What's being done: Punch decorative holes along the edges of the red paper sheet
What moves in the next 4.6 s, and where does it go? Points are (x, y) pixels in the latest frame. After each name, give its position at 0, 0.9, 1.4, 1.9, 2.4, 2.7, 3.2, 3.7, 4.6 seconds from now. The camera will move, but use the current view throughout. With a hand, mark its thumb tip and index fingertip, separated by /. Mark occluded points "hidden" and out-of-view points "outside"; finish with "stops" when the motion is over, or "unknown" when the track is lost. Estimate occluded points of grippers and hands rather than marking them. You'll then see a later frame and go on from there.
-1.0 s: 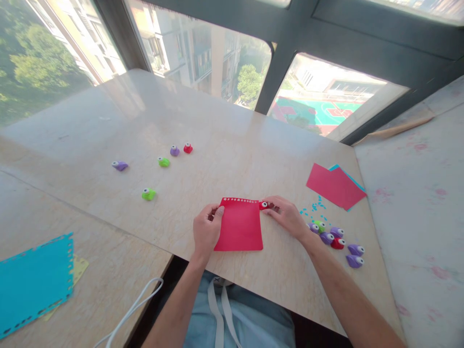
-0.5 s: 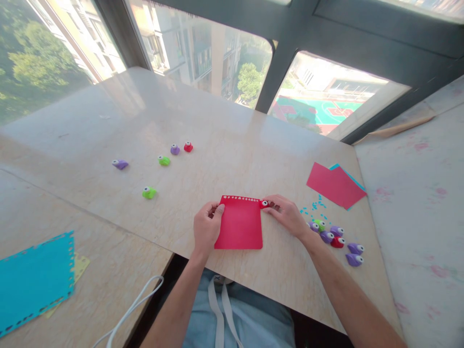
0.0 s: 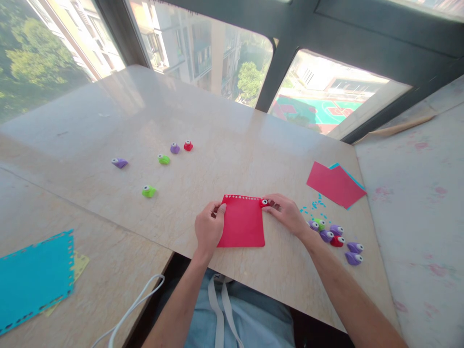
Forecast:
right hand: (264, 206)/(261, 201) (263, 205)/(259, 200) (263, 205)/(258, 199) (267, 206)/(262, 200) (266, 206)/(262, 201) (266, 207)/(262, 201) (265, 206)/(264, 200) (263, 198)/(267, 203) (263, 199)/(275, 204)

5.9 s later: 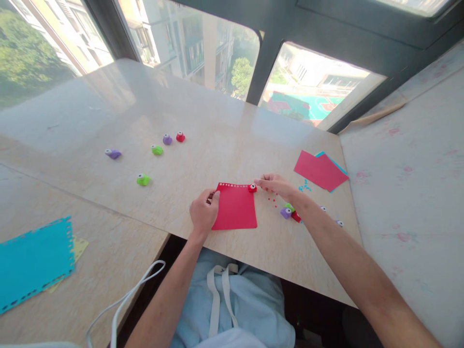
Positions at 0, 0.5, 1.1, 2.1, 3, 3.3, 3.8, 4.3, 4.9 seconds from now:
red paper sheet with punched edge: (236, 207) (233, 206) (234, 208) (234, 210) (234, 212) (233, 214) stops
red craft punch: (252, 189) (252, 187) (260, 187) (281, 194) hidden hidden hidden hidden (281, 195)
purple craft punch: (167, 140) (167, 140) (167, 140) (167, 140) (167, 140) (167, 140) (167, 140) (168, 148) (177, 159)
right hand: (253, 181)/(263, 187) (250, 188)/(253, 187) (259, 186)/(259, 187) (289, 195)/(282, 197) (206, 175)/(206, 177) (171, 163)/(165, 158) (165, 148)/(156, 138) (167, 147)/(166, 145) (174, 162)/(171, 158)

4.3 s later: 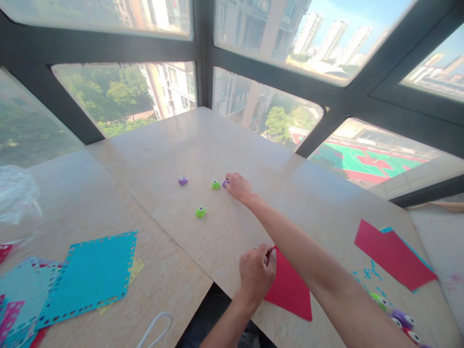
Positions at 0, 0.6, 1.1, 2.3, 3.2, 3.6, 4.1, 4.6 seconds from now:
red paper sheet with punched edge: (289, 288) (288, 286) (291, 281) (290, 276) stops
purple craft punch: (226, 184) (232, 196) (248, 199) (316, 266) stops
right hand: (228, 183)/(226, 181) (232, 199)/(229, 194) (249, 204)/(247, 199) (323, 273)/(314, 260) stops

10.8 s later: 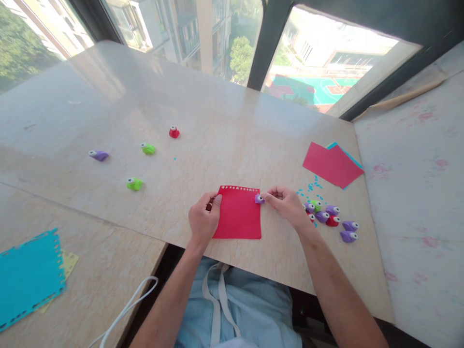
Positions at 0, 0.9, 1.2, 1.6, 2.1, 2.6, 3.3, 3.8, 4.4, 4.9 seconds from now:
red paper sheet with punched edge: (239, 213) (239, 212) (239, 212) (239, 213) (236, 215) (234, 216) (235, 217) (235, 222) stops
purple craft punch: (259, 199) (258, 199) (258, 198) (259, 199) (258, 199) (262, 197) (279, 192) stops
left hand: (220, 196)/(220, 197) (219, 196)/(220, 197) (219, 196)/(220, 197) (220, 196)/(220, 197) (216, 199)/(219, 197) (213, 199)/(217, 198) (214, 199)/(218, 199) (214, 201)/(221, 199) (214, 206)/(221, 208) (222, 206)/(226, 214)
right hand: (261, 194)/(265, 199) (258, 195)/(268, 202) (257, 195)/(269, 202) (258, 195)/(269, 202) (261, 198)/(260, 193) (261, 198)/(258, 194) (281, 188)/(280, 183) (234, 189)/(231, 185) (159, 171)/(150, 156) (147, 159)/(137, 155)

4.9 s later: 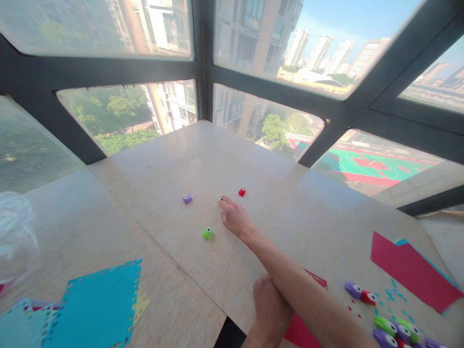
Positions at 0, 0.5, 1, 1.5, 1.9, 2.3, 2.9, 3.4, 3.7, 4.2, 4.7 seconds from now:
red paper sheet with punched edge: (304, 319) (304, 316) (304, 307) (307, 300) (303, 294) (305, 296) stops
green craft punch: (221, 201) (227, 209) (312, 269) (343, 299) (332, 291) stops
left hand: (288, 284)/(290, 295) (284, 285)/(289, 293) (281, 270)/(286, 268) (286, 268)/(284, 267) stops
right hand: (224, 211)/(216, 204) (226, 212)/(225, 200) (311, 274)/(313, 262) (348, 306)/(342, 294) (338, 300)/(332, 288) (337, 298)/(328, 283) (338, 295)/(330, 282) stops

